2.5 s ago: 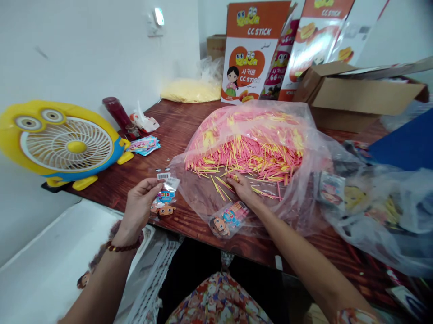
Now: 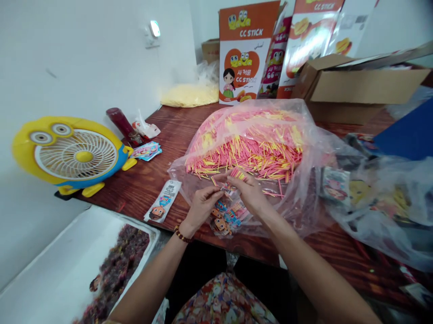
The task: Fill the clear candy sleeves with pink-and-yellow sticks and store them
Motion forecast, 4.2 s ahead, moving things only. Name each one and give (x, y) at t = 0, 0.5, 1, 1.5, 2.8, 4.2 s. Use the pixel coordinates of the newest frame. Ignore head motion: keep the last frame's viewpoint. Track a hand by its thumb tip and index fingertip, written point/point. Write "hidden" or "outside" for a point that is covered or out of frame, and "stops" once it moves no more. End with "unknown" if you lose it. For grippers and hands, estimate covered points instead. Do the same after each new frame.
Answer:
clear cartoon candy sleeve: (223, 205) (222, 195) (218, 193) (214, 190) (219, 205) (232, 217)
bunch of pink and yellow sticks: (237, 176) (226, 180) (216, 180) (219, 182) (222, 193) hidden
left hand: (224, 192)/(226, 194) (224, 187)/(225, 184) (218, 184)/(220, 180) (211, 179)/(215, 175) (228, 198)/(227, 198) (167, 195)/(160, 191)
right hand: (229, 174)/(221, 176) (225, 169)/(219, 171) (221, 150)/(218, 154) (226, 176)/(228, 176) (230, 186)/(232, 190) (267, 168)/(264, 167)

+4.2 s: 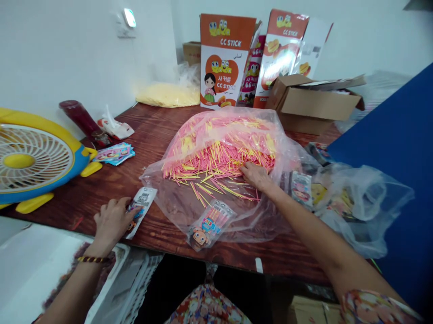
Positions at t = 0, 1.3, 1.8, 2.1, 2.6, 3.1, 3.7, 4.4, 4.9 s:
clear cartoon candy sleeve: (139, 210) (126, 203) (150, 205) (158, 204) (169, 209) (191, 219) (193, 225) (200, 216) (202, 207)
bunch of pink sticks: hidden (237, 170) (224, 184) (230, 178) (229, 186) (232, 183) (213, 190) (226, 183) (210, 193)
left hand: (139, 205)/(131, 201) (125, 197)/(119, 195) (149, 195)/(144, 194) (161, 193)/(156, 192) (170, 196)/(167, 195) (199, 202)/(195, 204) (206, 210)/(202, 216) (204, 207)/(204, 212) (205, 197)/(205, 196)
right hand: (245, 173)/(243, 171) (232, 170)/(232, 171) (219, 184)/(218, 185) (225, 180)/(224, 179) (224, 187)/(223, 187) (227, 179)/(224, 177) (211, 195)/(213, 198) (224, 177)/(221, 173) (214, 183)/(209, 169)

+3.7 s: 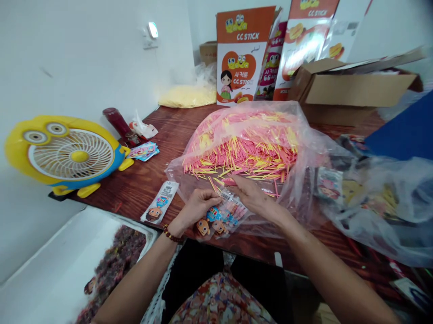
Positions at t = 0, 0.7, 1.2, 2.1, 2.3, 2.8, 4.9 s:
clear cartoon candy sleeve: (212, 214) (218, 206) (220, 198) (211, 200) (220, 213) (230, 215) (221, 212)
bunch of pink sticks: (230, 182) (243, 174) (228, 183) (214, 192) (225, 207) hidden hidden
left hand: (224, 200)/(220, 206) (222, 197)/(222, 202) (223, 188)/(223, 188) (212, 186)/(216, 187) (217, 200)/(221, 197) (220, 211)/(225, 204) (165, 191)/(160, 191)
right hand: (228, 186)/(230, 190) (241, 168)/(238, 165) (232, 173)/(226, 161) (227, 186)/(230, 188) (234, 202)/(236, 205) (261, 176)/(256, 168) (239, 172)/(238, 175)

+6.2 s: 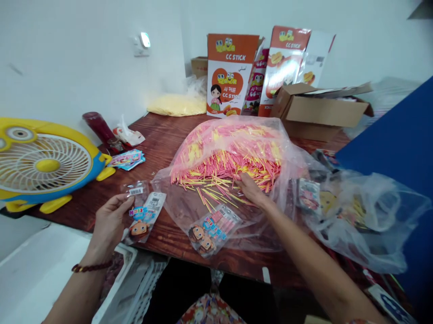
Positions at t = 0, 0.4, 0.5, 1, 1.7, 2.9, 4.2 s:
clear cartoon candy sleeve: (138, 211) (160, 216) (164, 219) (198, 232) (198, 238) (197, 220) (198, 211)
bunch of pink and yellow sticks: (239, 178) (236, 187) (236, 186) (219, 197) (234, 193) (204, 204) (204, 198)
left hand: (136, 199)/(130, 198) (159, 202)/(156, 202) (168, 203)/(164, 204) (209, 212)/(205, 216) (206, 217)/(206, 224) (203, 198)/(205, 198) (207, 205)/(204, 203)
right hand: (236, 181)/(236, 183) (232, 189)/(231, 189) (233, 187)/(232, 187) (217, 202)/(218, 205) (231, 186)/(228, 184) (211, 193)/(204, 184) (214, 188)/(216, 189)

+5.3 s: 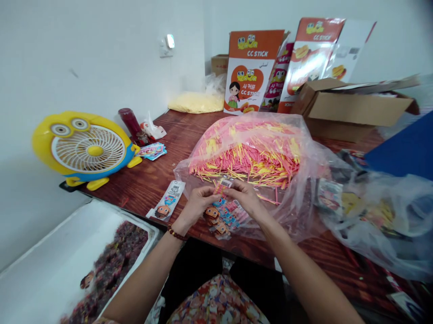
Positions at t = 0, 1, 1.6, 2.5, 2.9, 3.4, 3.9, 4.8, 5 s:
clear cartoon candy sleeve: (218, 201) (220, 206) (219, 211) (229, 216) (224, 216) stops
bunch of pink and yellow sticks: (221, 192) (225, 198) (223, 203) hidden hidden hidden hidden hidden hidden
left hand: (224, 196)/(221, 195) (223, 205)/(222, 201) (222, 207)/(221, 208) (222, 215)/(225, 209) (195, 198)/(197, 192) (171, 192)/(166, 185) (173, 191)/(167, 187) (168, 189)/(164, 185) (167, 189)/(164, 188)
right hand: (223, 190)/(226, 193) (232, 185)/(232, 187) (231, 190)/(231, 192) (242, 184)/(241, 184) (234, 180)/(238, 175) (235, 177)/(235, 176) (234, 175)/(234, 176) unknown

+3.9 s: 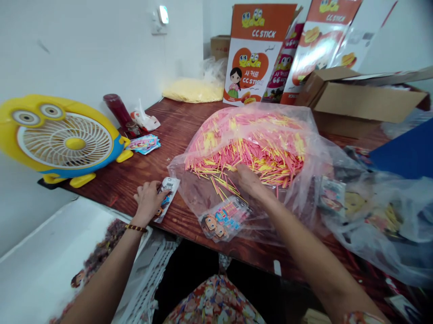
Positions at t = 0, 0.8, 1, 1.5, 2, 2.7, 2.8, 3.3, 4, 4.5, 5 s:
clear cartoon candy sleeve: (166, 197) (160, 197) (161, 197) (160, 199) (158, 196) (170, 206) (171, 209) (180, 210) (203, 222) (222, 224) (233, 222)
bunch of yellow sticks: (231, 168) (233, 169) (234, 169) (234, 174) (233, 173) (226, 175) (227, 175) (234, 172) (242, 174) (239, 192) (268, 186)
left hand: (166, 189)/(160, 185) (161, 188)/(157, 182) (160, 187)/(157, 186) (158, 185)/(156, 186) (155, 182)/(150, 179) (168, 189)/(164, 187) (171, 192)/(167, 190) (180, 193)/(176, 191) (211, 201)/(206, 203) (227, 203)/(223, 211) (230, 207)/(230, 216)

